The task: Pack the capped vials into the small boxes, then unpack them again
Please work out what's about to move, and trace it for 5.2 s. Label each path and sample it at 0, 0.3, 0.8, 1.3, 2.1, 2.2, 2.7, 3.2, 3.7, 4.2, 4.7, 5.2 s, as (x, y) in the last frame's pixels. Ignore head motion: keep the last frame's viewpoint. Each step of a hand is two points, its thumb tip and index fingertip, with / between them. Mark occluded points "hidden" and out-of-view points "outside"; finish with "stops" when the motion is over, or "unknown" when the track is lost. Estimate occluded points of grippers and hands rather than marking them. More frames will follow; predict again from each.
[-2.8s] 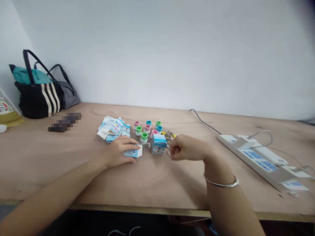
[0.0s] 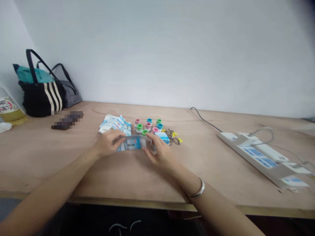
small blue and white carton: (134, 143) (123, 121) (121, 125) stops
small blue and white carton: (162, 138) (159, 140) (160, 143) (156, 147) (145, 144) (144, 144) (144, 146) (144, 147) (142, 148) (139, 151) stops
green-capped glass vial: hidden hidden hidden hidden hidden hidden (144, 141) (146, 143) (146, 143) (154, 147) (164, 134) (158, 134)
pink-capped glass vial: (156, 131) (156, 131) (156, 131) (156, 131) (156, 131) (156, 131) (156, 131) (156, 131) (156, 131) (156, 131) (156, 131) (149, 133)
left hand: (124, 138)/(126, 137) (118, 123)/(118, 119) (133, 133)/(132, 131) (145, 136)/(142, 130) (139, 146)/(140, 137) (140, 149)/(140, 138) (141, 153)/(139, 134) (141, 151)/(145, 138) (140, 151)/(141, 137) (141, 155)/(148, 143) stops
right hand: (146, 147)/(145, 135) (153, 138)/(155, 133) (155, 140)/(159, 133) (149, 152)/(152, 138) (142, 147)/(142, 136) (142, 147)/(143, 138) (147, 129)/(149, 125) (148, 141)/(150, 142) (149, 146)/(148, 146) (159, 149)/(162, 151) (166, 133)/(166, 133) (159, 132)/(159, 131)

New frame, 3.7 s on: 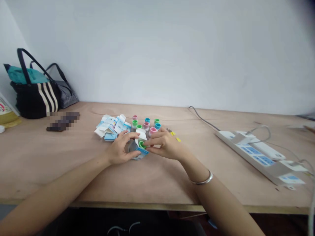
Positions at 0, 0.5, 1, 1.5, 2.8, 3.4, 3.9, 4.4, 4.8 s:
green-capped glass vial: (141, 145) (150, 149) (160, 135) (155, 135) stops
pink-capped glass vial: (154, 131) (154, 131) (154, 131) (146, 134) stops
metal ring with yellow tag: hidden hidden (159, 147) (159, 147) (164, 141) (164, 139) (164, 139) (164, 139) hidden
left hand: (138, 152)/(138, 137) (138, 156)/(145, 144) (138, 156)/(145, 143) (139, 156)/(145, 142) (138, 158)/(143, 145) (138, 149)/(139, 143) (129, 147)/(135, 140) (133, 158)/(136, 157) (137, 148)/(142, 144)
right hand: (146, 146)/(145, 147) (156, 149)/(160, 151) (163, 133)/(163, 133) (157, 132)/(157, 131) (165, 127)/(168, 130) (144, 159)/(149, 152) (146, 155)/(143, 146) unknown

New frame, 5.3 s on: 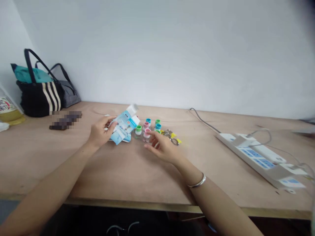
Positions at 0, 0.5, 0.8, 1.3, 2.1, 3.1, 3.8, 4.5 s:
small blue and white carton: (125, 123) (123, 128) (124, 126) (124, 126) (124, 126) (125, 114) (142, 147) (140, 148)
pink-capped glass vial: (147, 134) (147, 134) (147, 134) (146, 129) stops
left hand: (116, 123)/(117, 120) (123, 127)/(122, 125) (143, 156)/(146, 147) (149, 155)/(142, 139) (132, 171)/(139, 148) (122, 128)/(123, 121) (128, 150)/(128, 147) (122, 146)/(126, 138)
right hand: (146, 146)/(146, 135) (147, 152)/(148, 150) (146, 150)/(145, 144) (143, 146)/(143, 138) (143, 163)/(139, 147) (144, 135)/(143, 133) (142, 153)/(138, 138) (141, 156)/(138, 142)

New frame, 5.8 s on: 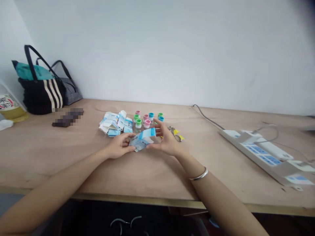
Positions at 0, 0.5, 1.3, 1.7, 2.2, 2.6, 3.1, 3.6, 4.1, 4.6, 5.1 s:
small blue and white carton: hidden hidden hidden hidden (122, 124) (121, 123) (137, 141) (141, 144) (142, 141) (142, 144) (142, 145)
small blue and white carton: (143, 139) (142, 140) (177, 115) (170, 116) stops
left hand: (135, 148)/(138, 135) (134, 142)/(136, 136) (134, 150)/(138, 145) (120, 135)/(128, 131) (127, 134)/(133, 131) (118, 123)/(123, 119) (120, 130)/(123, 127) (126, 142)/(131, 135) (131, 142)/(134, 138) (133, 139)/(133, 135) (133, 139)/(135, 135)
right hand: (146, 147)/(151, 120) (142, 150)/(141, 136) (171, 119)/(179, 118) (169, 117)/(176, 115) (139, 159)/(135, 143) (140, 158)/(137, 142) (152, 135)/(149, 124) (145, 152)/(143, 134) (142, 146)/(141, 135) (142, 147)/(139, 135) (141, 148)/(137, 135)

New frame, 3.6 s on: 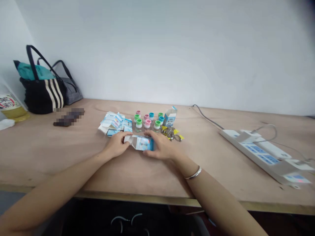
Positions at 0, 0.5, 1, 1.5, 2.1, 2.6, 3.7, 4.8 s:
small blue and white carton: (141, 143) (142, 140) (142, 143) (143, 144) (142, 136) (187, 117) (180, 120) (180, 120)
small blue and white carton: hidden hidden hidden hidden hidden hidden (117, 125) (135, 139)
left hand: (127, 142)/(132, 134) (132, 141)/(134, 137) (133, 139)/(134, 135) (134, 138)/(136, 134) (134, 145)/(135, 132) (131, 143)/(134, 137) (126, 131)/(129, 131) (125, 130)/(122, 126)
right hand: (145, 152)/(143, 134) (143, 145)/(142, 134) (142, 147)/(140, 135) (142, 147)/(138, 134) (144, 143)/(146, 129) (181, 121)/(191, 117) (139, 159)/(134, 146) (142, 158)/(140, 127)

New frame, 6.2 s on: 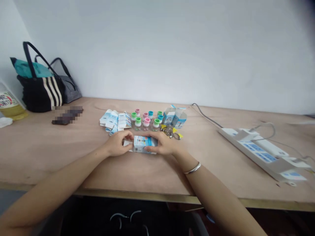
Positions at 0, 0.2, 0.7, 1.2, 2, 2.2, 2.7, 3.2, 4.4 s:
small blue and white carton: (144, 144) (144, 144) (143, 145) (143, 145) (145, 136) (153, 128) (187, 121) (185, 123) (185, 123)
small blue and white carton: (124, 121) (124, 121) (124, 121) (124, 121) (124, 121) (124, 121) (124, 121) (124, 122) (146, 141)
left hand: (130, 144)/(133, 139) (129, 144)/(132, 136) (133, 140)/(133, 136) (132, 141)/(133, 137) (137, 146)/(136, 138) (137, 151)/(140, 140) (137, 152)/(141, 142) (130, 135)/(129, 130) (135, 144)/(136, 139)
right hand: (146, 148)/(140, 135) (146, 147)/(140, 135) (145, 149)/(139, 135) (146, 149)/(139, 136) (147, 141)/(148, 125) (156, 129)/(159, 119) (183, 125)/(193, 120) (147, 140)/(146, 137) (148, 147)/(144, 139)

